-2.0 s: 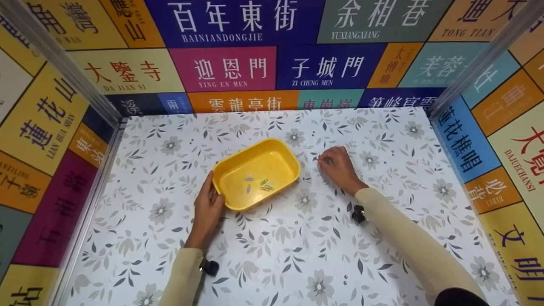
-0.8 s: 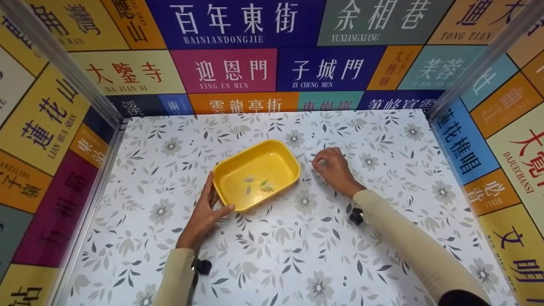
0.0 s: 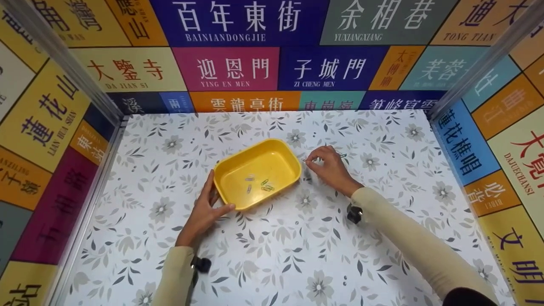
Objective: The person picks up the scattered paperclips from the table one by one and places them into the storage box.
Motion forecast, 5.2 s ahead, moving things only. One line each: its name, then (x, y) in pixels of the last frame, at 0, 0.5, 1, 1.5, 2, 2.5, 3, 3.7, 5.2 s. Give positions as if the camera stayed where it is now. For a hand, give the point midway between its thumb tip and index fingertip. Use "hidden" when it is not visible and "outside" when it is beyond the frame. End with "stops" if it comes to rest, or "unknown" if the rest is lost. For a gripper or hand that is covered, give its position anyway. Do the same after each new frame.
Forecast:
dark brown paperclip: (303, 162) (297, 162) (291, 162) (286, 167) (279, 166) (272, 170) (267, 173) hidden (266, 179)
right hand: (311, 159) (304, 160) (300, 161) (295, 164) (289, 164) (282, 168) (276, 170) (272, 173) (309, 157)

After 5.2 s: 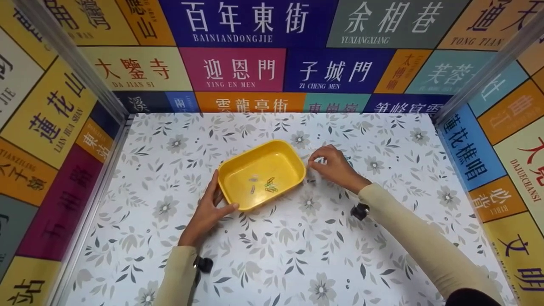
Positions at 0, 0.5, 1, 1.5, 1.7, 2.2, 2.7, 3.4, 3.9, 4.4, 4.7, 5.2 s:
green paperclip: (345, 157) (345, 157) (345, 157) (345, 157) (345, 157) (345, 157) (345, 157) (345, 157) (344, 162) (339, 164) (336, 165) (331, 167)
right hand: (314, 159) (334, 162) (347, 163) (352, 160) (352, 159) (351, 156) (354, 154) (354, 158) (353, 160) (348, 164) (344, 165) (339, 165)

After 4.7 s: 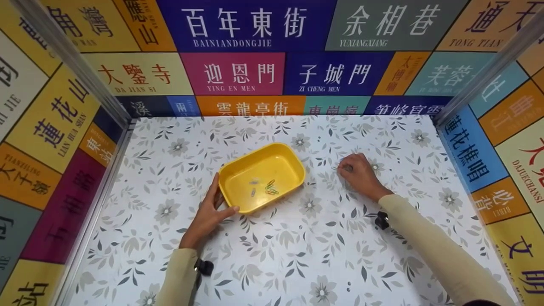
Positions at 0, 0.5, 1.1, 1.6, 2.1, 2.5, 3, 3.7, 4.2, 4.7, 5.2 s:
green paperclip: (336, 168) (330, 170) (324, 169) (319, 167) (310, 169) (306, 172) (301, 175) (291, 179) (281, 182) (273, 182) (269, 182)
right hand: (345, 167) (340, 167) (334, 166) (328, 164) (319, 166) (316, 169) (310, 172) (301, 176) (292, 178) (284, 178) (278, 177)

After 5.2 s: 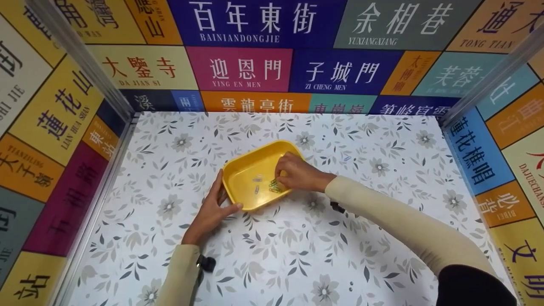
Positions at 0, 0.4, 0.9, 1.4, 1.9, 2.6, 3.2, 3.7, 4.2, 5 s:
right hand: (283, 175) (276, 176) (272, 178) (271, 174) (285, 171) (301, 169) (307, 164) (314, 161) (325, 164) (339, 168)

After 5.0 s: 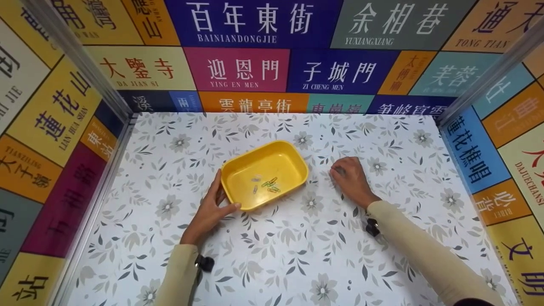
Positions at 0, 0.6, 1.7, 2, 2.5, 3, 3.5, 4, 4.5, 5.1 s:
blue paperclip: (344, 159) (344, 159) (345, 160) (343, 163) (342, 163) (341, 165) (335, 169) (329, 168) (322, 168) (315, 165)
right hand: (336, 167) (349, 163) (352, 158) (352, 160) (351, 160) (351, 163) (345, 166) (339, 165) (330, 165) (323, 161)

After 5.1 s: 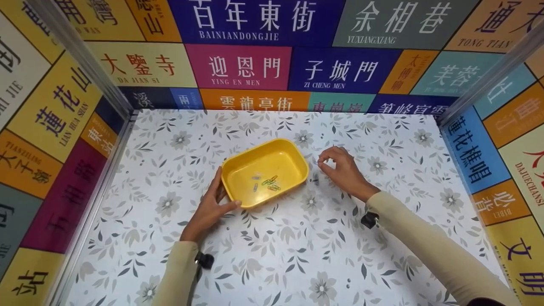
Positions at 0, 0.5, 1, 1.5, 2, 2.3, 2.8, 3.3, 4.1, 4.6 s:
blue paperclip: (315, 163) (305, 165) (298, 168) (289, 171) (281, 176) (275, 178) (268, 180) (260, 182) (258, 186) (258, 186)
right hand: (324, 160) (314, 164) (307, 166) (298, 168) (291, 172) (286, 174) (278, 177) (271, 184) (274, 179) (297, 167)

